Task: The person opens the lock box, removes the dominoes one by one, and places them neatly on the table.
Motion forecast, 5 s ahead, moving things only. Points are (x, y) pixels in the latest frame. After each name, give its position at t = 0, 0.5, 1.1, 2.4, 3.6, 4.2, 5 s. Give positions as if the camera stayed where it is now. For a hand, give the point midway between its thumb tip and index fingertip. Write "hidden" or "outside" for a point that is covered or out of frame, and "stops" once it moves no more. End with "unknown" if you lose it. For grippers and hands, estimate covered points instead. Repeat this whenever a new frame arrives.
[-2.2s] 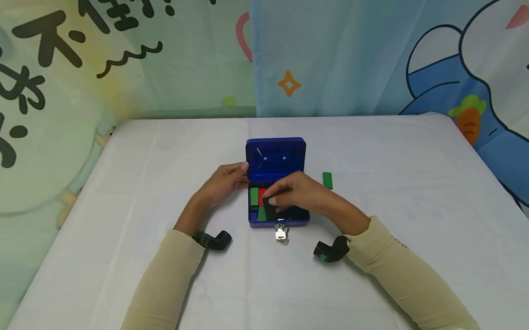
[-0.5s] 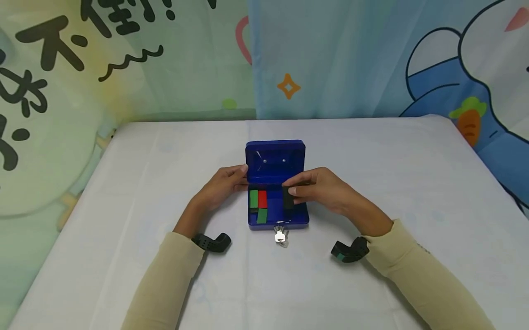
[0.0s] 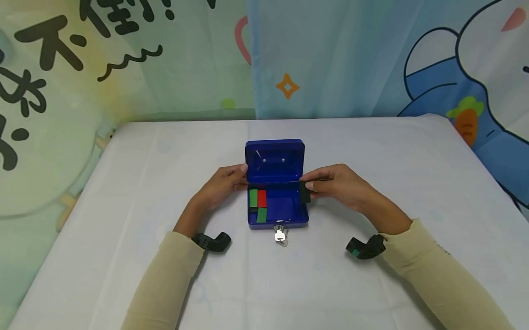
black domino: (304, 192) (323, 186) (333, 183) (342, 181) stops
right hand: (314, 183) (332, 178) (342, 175) (349, 173) (352, 169) (343, 156) (301, 173)

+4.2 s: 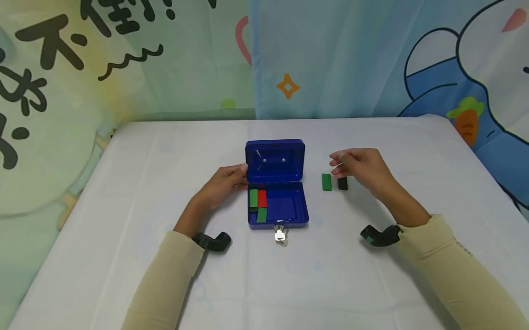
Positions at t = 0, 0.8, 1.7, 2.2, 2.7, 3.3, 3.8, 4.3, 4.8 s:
light green domino: (254, 198) (254, 198) (254, 198) (254, 198) (253, 203) (255, 214) (254, 213) (254, 214) (257, 207)
right hand: (343, 156) (301, 173) (277, 188) (272, 185) (271, 188) (267, 199) (267, 205) (265, 209) (265, 197)

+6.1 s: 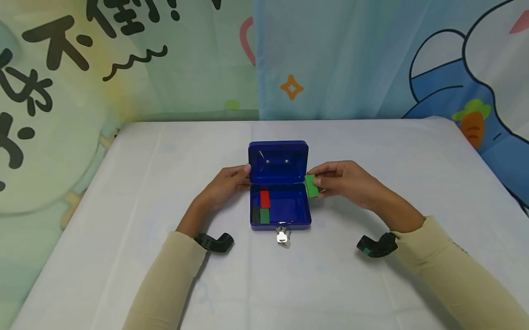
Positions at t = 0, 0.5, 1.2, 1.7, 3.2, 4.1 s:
light green domino: (312, 186) (337, 183) (364, 179) (368, 184) stops
right hand: (320, 177) (345, 175) (371, 172) (375, 175) (360, 168) (317, 177)

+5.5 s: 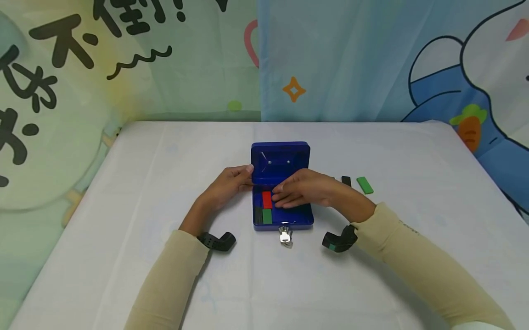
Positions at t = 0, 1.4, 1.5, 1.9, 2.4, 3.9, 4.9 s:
red domino: (267, 200) (260, 200) (260, 200) (258, 198) (261, 200) (287, 186) (335, 174)
right hand: (286, 191) (272, 194) (271, 196) (269, 198) (273, 196) (295, 181) (341, 167)

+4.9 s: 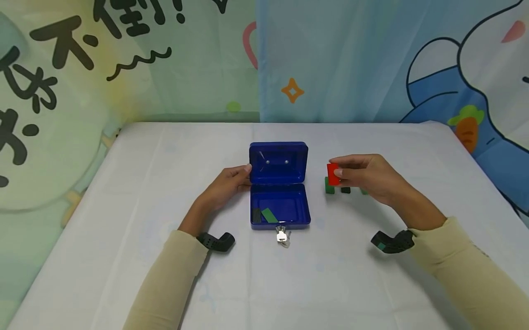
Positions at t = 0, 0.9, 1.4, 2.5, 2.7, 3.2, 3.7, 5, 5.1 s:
red domino: (334, 174) (375, 176) (383, 180) (382, 185) stops
right hand: (340, 167) (379, 167) (386, 172) (387, 176) (387, 172) (376, 163) (362, 163) (306, 190) (304, 190)

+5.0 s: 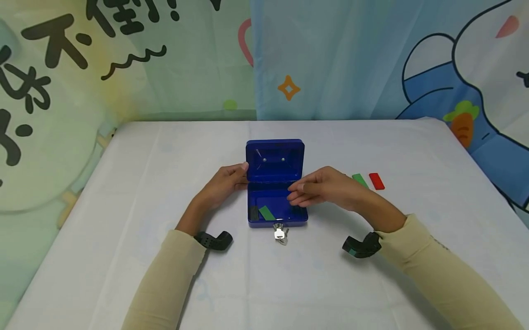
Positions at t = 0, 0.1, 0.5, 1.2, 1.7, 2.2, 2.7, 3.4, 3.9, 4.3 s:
green domino: (267, 213) (267, 213) (267, 213) (262, 213) (262, 214) (261, 213) (261, 211) (278, 203) (297, 198) (312, 196)
right hand: (303, 188) (301, 188) (289, 197) (277, 202) (276, 206) (272, 206) (270, 202) (287, 193) (307, 189) (321, 186)

